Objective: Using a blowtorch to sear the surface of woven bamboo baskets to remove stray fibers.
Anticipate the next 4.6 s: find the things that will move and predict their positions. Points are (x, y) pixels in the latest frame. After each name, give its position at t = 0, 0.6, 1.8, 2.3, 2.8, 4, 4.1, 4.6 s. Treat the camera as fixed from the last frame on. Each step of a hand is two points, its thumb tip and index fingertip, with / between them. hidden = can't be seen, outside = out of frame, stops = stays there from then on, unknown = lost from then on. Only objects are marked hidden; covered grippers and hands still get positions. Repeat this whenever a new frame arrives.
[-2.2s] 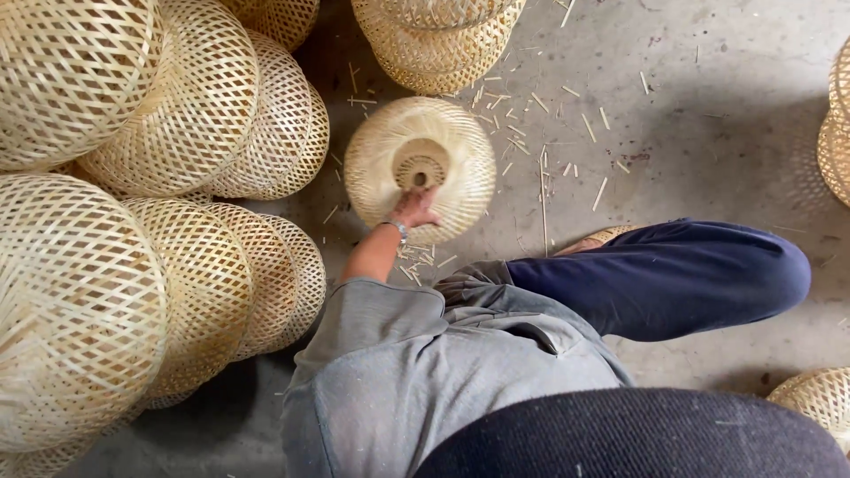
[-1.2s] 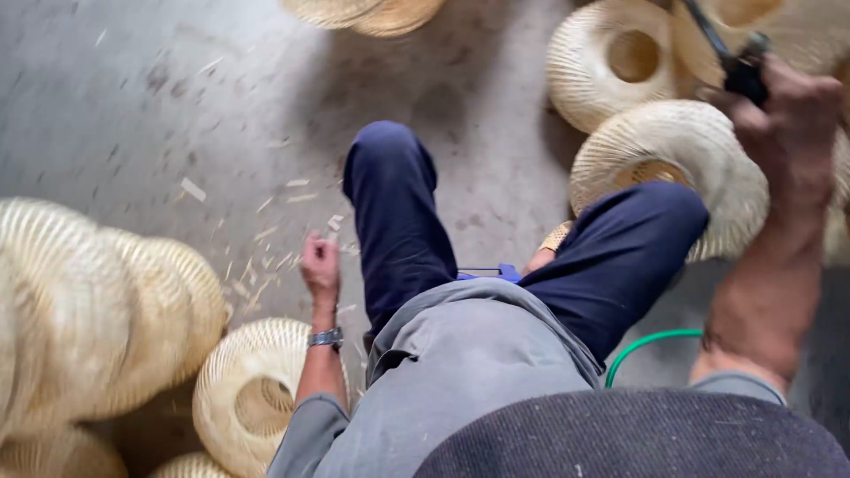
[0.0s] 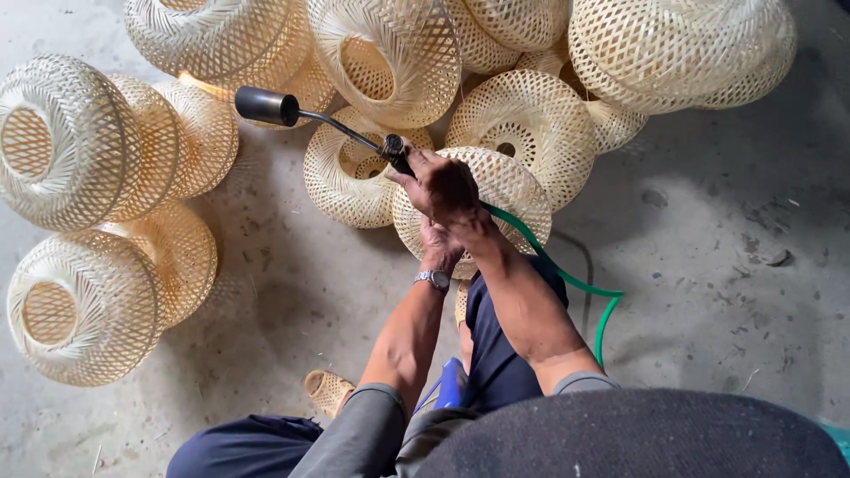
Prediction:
large woven bamboo basket: (471, 212) (405, 246) (191, 273) (198, 274) (207, 267) (204, 262) (208, 261) (215, 261)
blowtorch with green hose: (361, 138) (368, 125) (351, 185) (356, 168) (358, 165) (390, 127) (366, 114) (322, 101)
left hand: (428, 202)/(454, 189) (389, 225)/(395, 238) (299, 283)/(272, 268) (308, 285)/(285, 267) (295, 278)/(291, 269) (299, 273)/(299, 244) (301, 272)/(302, 243) (308, 269)/(309, 244)
right hand: (391, 177)/(402, 136) (398, 169)/(406, 139) (392, 206)/(391, 185) (395, 196)/(395, 167) (396, 187)/(395, 160) (423, 157)/(445, 140) (401, 143)/(426, 122) (357, 125)/(368, 97)

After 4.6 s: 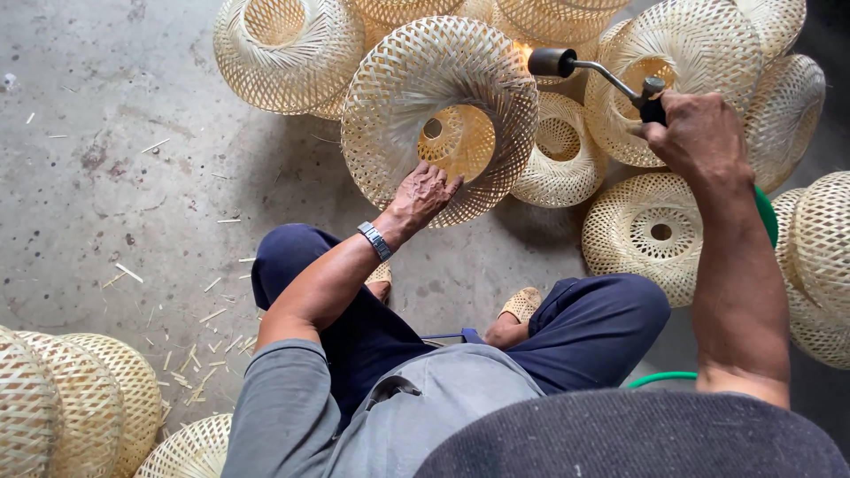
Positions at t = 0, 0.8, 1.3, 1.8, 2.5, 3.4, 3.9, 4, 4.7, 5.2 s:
large woven bamboo basket: (440, 122) (441, 122) (440, 124) (432, 121) (418, 116) (438, 141) (434, 151) (428, 162) (396, 143) (419, 120)
blowtorch with green hose: (624, 88) (579, 51) (560, 72) (578, 118) (576, 127) (497, 150) (496, 151) (494, 154) (478, 138) (468, 143)
left hand: (441, 190)/(459, 172) (444, 193)/(456, 176) (447, 192)/(451, 180) (443, 186)/(455, 170) (430, 181)/(434, 172) (444, 221)/(444, 176) (464, 231)/(460, 184) (472, 233)/(468, 181) (459, 196)/(454, 190) (450, 203)/(443, 198)
right hand: (633, 127)/(656, 116) (594, 97)/(620, 74) (574, 121)/(599, 100) (583, 162)/(611, 143) (577, 173)/(604, 168) (503, 189)/(516, 184) (508, 198)/(523, 181) (511, 200)/(528, 180) (518, 158)/(519, 146) (516, 141)/(523, 135)

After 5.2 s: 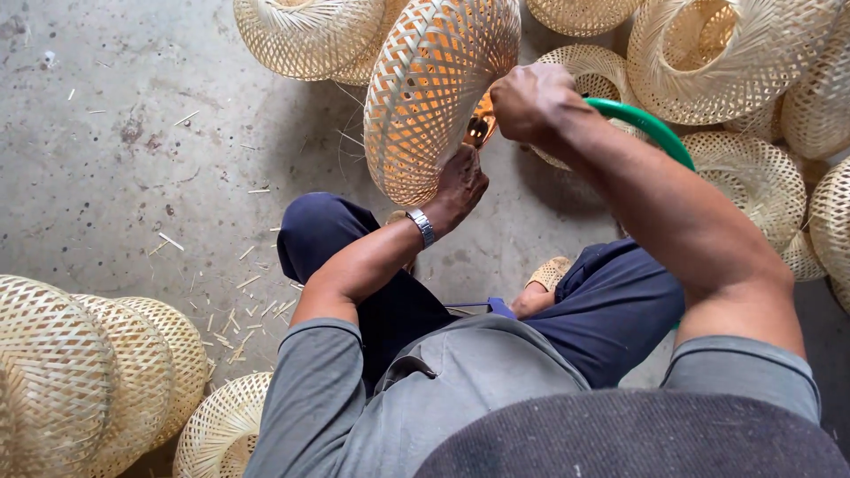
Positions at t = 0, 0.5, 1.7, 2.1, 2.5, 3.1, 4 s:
large woven bamboo basket: (438, 93) (445, 97) (518, 84) (534, 87) (539, 90) (536, 88) (509, 89)
blowtorch with green hose: (489, 117) (510, 88) (549, 130) (543, 143) (544, 124) (536, 127) (533, 118)
left hand: (470, 181)/(463, 176) (471, 181)/(462, 177) (473, 161)/(471, 152) (473, 173)/(471, 168) (474, 178)/(474, 175) (478, 182)/(474, 179) (481, 177)/(483, 166)
right hand: (540, 114)/(548, 107) (531, 116)/(542, 107) (574, 150)/(587, 141) (563, 167)/(584, 156) (558, 158)/(585, 156) (552, 158)/(580, 150) (556, 153)/(573, 144)

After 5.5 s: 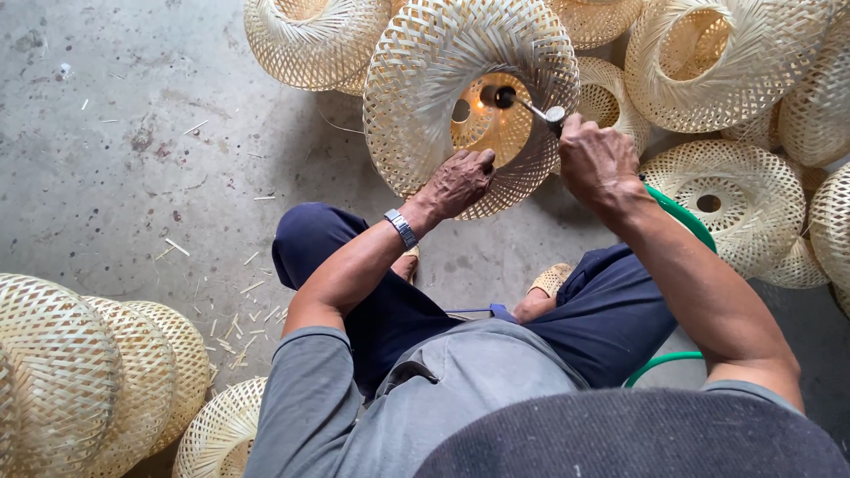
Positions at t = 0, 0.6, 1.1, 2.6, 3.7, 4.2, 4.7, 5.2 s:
large woven bamboo basket: (470, 106) (476, 102) (452, 125) (470, 73) (510, 77) (510, 95) (472, 134) (441, 137)
blowtorch with green hose: (538, 112) (514, 155) (518, 98) (520, 140) (507, 145) (514, 140) (523, 104) (512, 121)
left hand: (489, 180)/(484, 176) (493, 182)/(488, 177) (495, 187)/(489, 176) (465, 171)/(461, 163) (474, 180)/(475, 167) (482, 188)/(482, 181) (487, 202)/(484, 181) (486, 194)/(492, 179)
right hand: (577, 145)/(582, 139) (544, 180)/(551, 169) (551, 130)/(554, 100) (546, 155)/(554, 144) (534, 175)/(538, 155) (537, 170)/(550, 154) (555, 132)/(564, 110) (555, 148)/(561, 149)

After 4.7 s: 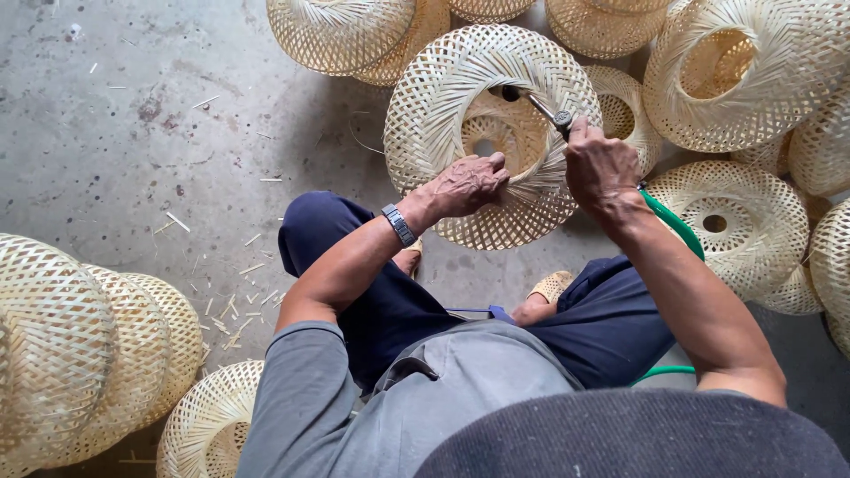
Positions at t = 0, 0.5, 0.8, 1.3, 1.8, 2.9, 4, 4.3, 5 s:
large woven bamboo basket: (491, 135) (459, 136) (442, 137) (449, 138) (487, 98) (504, 84) (376, 42) (360, 46) (338, 32)
blowtorch with green hose: (545, 110) (532, 127) (506, 112) (512, 109) (528, 106) (539, 110) (609, 155) (571, 161) (550, 172)
left hand: (499, 204)/(498, 184) (498, 196)/(505, 182) (500, 184)/(493, 182) (506, 166)/(507, 145) (504, 185)/(520, 148) (493, 183)/(515, 157) outside (299, 7)/outside (285, 23)/outside
right hand: (574, 141)/(585, 121) (572, 157)/(578, 158) (543, 134)/(542, 111) (527, 142)/(545, 146) (543, 143)/(547, 127) (554, 151)/(560, 136) (611, 218)/(627, 210) (590, 217)/(603, 213) (567, 215)/(580, 201)

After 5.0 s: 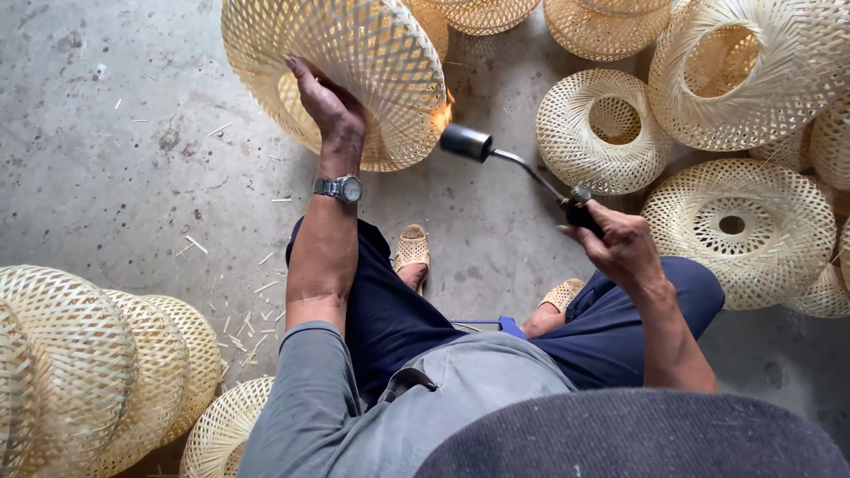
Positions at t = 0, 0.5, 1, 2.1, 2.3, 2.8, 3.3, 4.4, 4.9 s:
large woven bamboo basket: (335, 66) (333, 82) (350, 63) (324, 47) (328, 57) (341, 48) (332, 47) stops
blowtorch with green hose: (546, 183) (556, 166) (562, 153) (552, 160) (547, 170) (557, 160) (559, 158) (552, 158) (550, 154)
left hand: (284, 63)/(310, 39) (284, 68)/(300, 48) (320, 68)/(343, 66) (300, 77)/(319, 74) (289, 81)/(307, 56) (273, 78)/(307, 51) (274, 76)/(291, 49) (256, 77)/(287, 54) (263, 76)/(291, 48)
right hand: (567, 224)/(579, 210) (575, 212)/(587, 199) (574, 207)/(589, 192) (570, 210)/(581, 192) (570, 212)/(579, 196) (578, 210)/(589, 194) (578, 211)/(588, 196) (570, 205)/(581, 190) (570, 207)/(580, 188)

